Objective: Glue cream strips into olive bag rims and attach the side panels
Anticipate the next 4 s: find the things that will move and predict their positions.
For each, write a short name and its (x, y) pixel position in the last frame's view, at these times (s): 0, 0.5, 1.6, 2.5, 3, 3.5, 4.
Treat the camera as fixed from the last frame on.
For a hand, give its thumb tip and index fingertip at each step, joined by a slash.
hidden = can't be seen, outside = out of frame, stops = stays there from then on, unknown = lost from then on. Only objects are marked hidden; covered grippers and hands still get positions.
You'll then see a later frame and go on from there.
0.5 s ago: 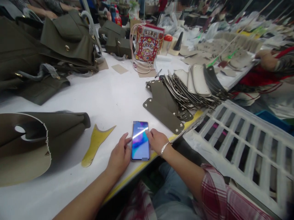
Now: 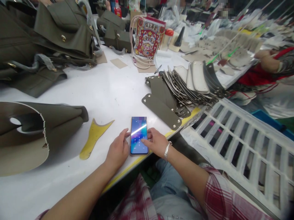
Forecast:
smartphone: (139, 136) (139, 136) (139, 136) (139, 136) (142, 138) (142, 139) (145, 141)
left hand: (126, 142)/(128, 130) (126, 142)/(128, 129) (126, 142)/(127, 129) (126, 141)/(127, 130) (130, 146)/(132, 134) (129, 146)/(131, 133) (130, 148)/(133, 135)
right hand: (142, 140)/(147, 135) (140, 141)/(147, 134) (144, 143)/(147, 135) (145, 143)/(147, 134) (149, 138)/(149, 136) (140, 143)/(149, 137) (152, 135)/(151, 139)

